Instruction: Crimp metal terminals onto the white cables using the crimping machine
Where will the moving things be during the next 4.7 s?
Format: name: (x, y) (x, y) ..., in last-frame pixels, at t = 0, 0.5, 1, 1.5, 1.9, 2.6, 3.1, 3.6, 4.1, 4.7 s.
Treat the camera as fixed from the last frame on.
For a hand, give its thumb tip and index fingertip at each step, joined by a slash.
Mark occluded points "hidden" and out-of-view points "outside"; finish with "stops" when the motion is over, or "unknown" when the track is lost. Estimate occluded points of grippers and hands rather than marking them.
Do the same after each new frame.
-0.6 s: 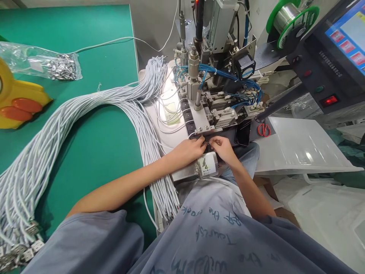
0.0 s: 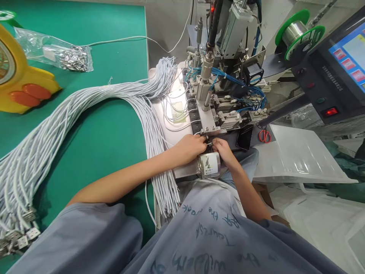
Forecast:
white cable: hidden hidden (178, 174) (219, 147) (219, 145) (219, 145) (218, 144) (215, 141) (212, 142) (212, 144)
left hand: (198, 147)/(199, 149) (190, 141)/(192, 141) (198, 142)/(193, 146) (217, 147)/(220, 147) (216, 145)/(217, 149) (218, 149)/(217, 151) (217, 146)/(218, 150) (210, 141)/(209, 145) (201, 145)/(204, 146) (201, 147)/(206, 146)
right hand: (211, 140)/(215, 146) (195, 172)/(193, 172) (182, 179)/(174, 169) (220, 149)/(223, 142) (219, 145)/(215, 144) (220, 145)/(215, 148) (220, 144)/(215, 146) (217, 143)/(216, 150) (217, 142)/(215, 142) (213, 142)/(213, 145)

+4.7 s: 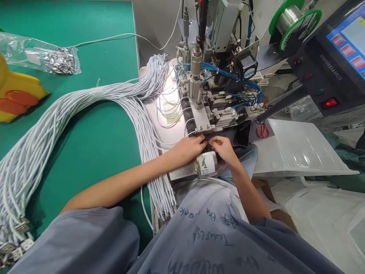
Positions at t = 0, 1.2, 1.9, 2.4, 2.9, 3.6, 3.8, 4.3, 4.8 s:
white cable: hidden hidden (172, 179) (194, 169) (210, 146) (209, 142) stops
left hand: (197, 147)/(202, 146) (188, 148)/(189, 153) (185, 140)/(188, 141) (211, 154)/(210, 155) (206, 147)/(207, 150) (206, 144)/(207, 148) (206, 143)/(205, 146) (210, 146)/(208, 149) (205, 142)/(205, 146)
right hand: (209, 142)/(209, 144) (208, 139)/(212, 145) (173, 188)/(166, 176) (190, 174)/(188, 177) (213, 147)/(214, 144) (211, 145)/(206, 145) (212, 143)/(207, 144) (212, 142)/(208, 146) (210, 140)/(207, 142)

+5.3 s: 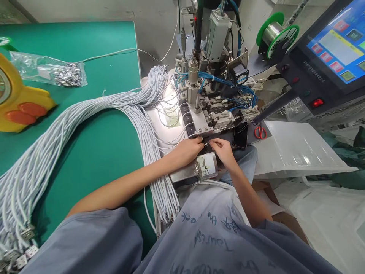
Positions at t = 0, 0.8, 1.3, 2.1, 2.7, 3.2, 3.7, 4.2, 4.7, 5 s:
white cable: hidden hidden hidden hidden (175, 187) (173, 182) (174, 164) (215, 153) (215, 146) (215, 147)
left hand: (196, 146)/(198, 149) (198, 148)/(202, 147) (198, 149)/(201, 148) (189, 151)/(190, 155) (185, 144)/(190, 140) (191, 149)/(194, 151) (219, 172)/(218, 178) (212, 153)/(217, 150) (212, 150)/(216, 151) (208, 150)/(215, 149)
right hand: (210, 142)/(208, 144) (209, 142)/(208, 144) (208, 142)/(209, 145) (211, 139)/(213, 146) (176, 193)/(173, 183) (172, 186)/(170, 183) (184, 166)/(186, 174) (217, 155)/(219, 154) (217, 146)/(213, 148) (218, 147)/(214, 148)

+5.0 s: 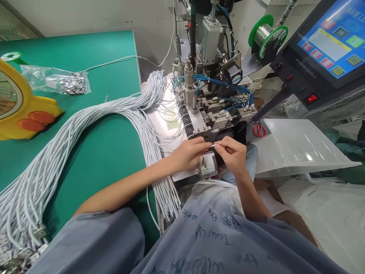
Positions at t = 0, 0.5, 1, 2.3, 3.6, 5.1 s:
white cable: (213, 145) (211, 148) (210, 147) (205, 144) hidden hidden
white cable: hidden hidden hidden hidden (174, 182) (208, 140)
left hand: (205, 148)/(213, 147) (206, 150)/(211, 155) (206, 151)/(207, 154) (195, 149)/(202, 145) (184, 143)/(187, 146) (205, 143)/(207, 144)
right hand: (215, 145)/(212, 146) (212, 148)/(209, 149) (211, 146)/(210, 149) (208, 141)/(208, 143) (175, 190)/(170, 179) (210, 140)/(207, 141)

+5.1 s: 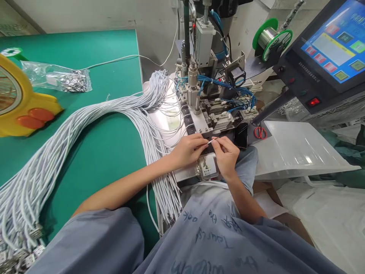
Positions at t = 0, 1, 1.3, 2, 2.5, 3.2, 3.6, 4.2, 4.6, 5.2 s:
white cable: (210, 142) (209, 144) (207, 143) (208, 144) (207, 145) (208, 145) (204, 146) hidden hidden hidden
white cable: hidden hidden hidden hidden hidden hidden hidden hidden (177, 188) (209, 160)
left hand: (208, 144)/(209, 146) (202, 145)/(204, 147) (201, 147)/(201, 150) (196, 149)/(205, 146) (198, 149)/(205, 146) (199, 149)/(202, 148) (192, 149)/(191, 154) (188, 144)/(190, 147) (187, 143)/(190, 145) (213, 155)/(209, 156)
right hand: (213, 141)/(209, 142) (211, 145)/(211, 149) (211, 143)/(208, 145) (209, 143)/(210, 146) (210, 144)/(210, 146) (207, 142)/(211, 147) (212, 140)/(208, 143) (207, 164)/(202, 163) (178, 193)/(178, 184) (208, 169)/(207, 165)

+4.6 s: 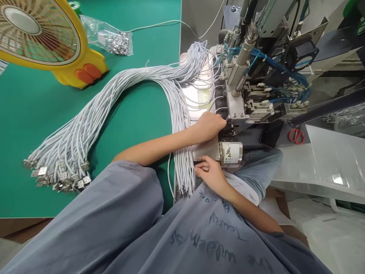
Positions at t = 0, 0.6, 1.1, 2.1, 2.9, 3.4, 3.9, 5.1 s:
white cable: (194, 164) (234, 146) (250, 139) (244, 135) (242, 134) (237, 130) (233, 131) (234, 131)
left hand: (213, 124)/(214, 128) (242, 142)/(235, 143) (242, 139)/(245, 142) (240, 135)/(240, 139) (235, 128)/(234, 134) (226, 132)/(228, 136) (222, 133)/(223, 137) (223, 135)/(226, 135)
right hand: (195, 169)/(195, 162) (231, 155)/(230, 152) (257, 141)/(251, 139) (248, 135)/(243, 140) (245, 136)/(242, 140) (243, 132)/(238, 134) (237, 131)/(235, 134) (238, 131)/(235, 135)

